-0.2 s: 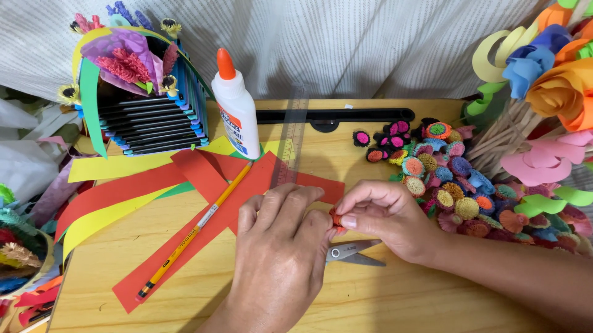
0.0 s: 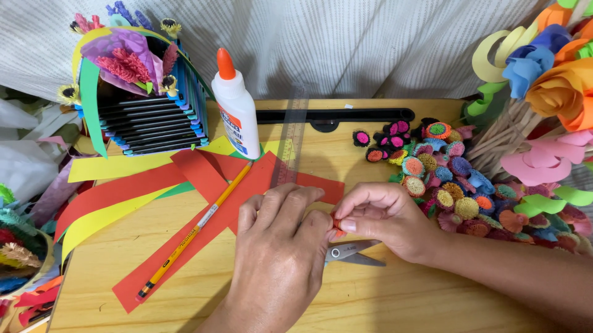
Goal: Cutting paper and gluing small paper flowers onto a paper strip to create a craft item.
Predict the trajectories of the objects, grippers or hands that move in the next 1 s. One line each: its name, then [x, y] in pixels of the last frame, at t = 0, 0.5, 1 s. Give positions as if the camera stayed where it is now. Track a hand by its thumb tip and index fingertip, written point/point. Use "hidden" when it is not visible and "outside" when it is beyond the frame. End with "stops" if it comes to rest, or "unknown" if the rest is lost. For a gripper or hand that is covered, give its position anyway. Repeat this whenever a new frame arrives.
small red and yellow paper flower: [337, 223] [339, 225] [326, 208]
left hand: [328, 225]/[323, 228] [324, 229]/[330, 216] [318, 213]/[322, 206]
right hand: [342, 226]/[339, 219] [346, 225]/[337, 218] [347, 216]/[340, 192]

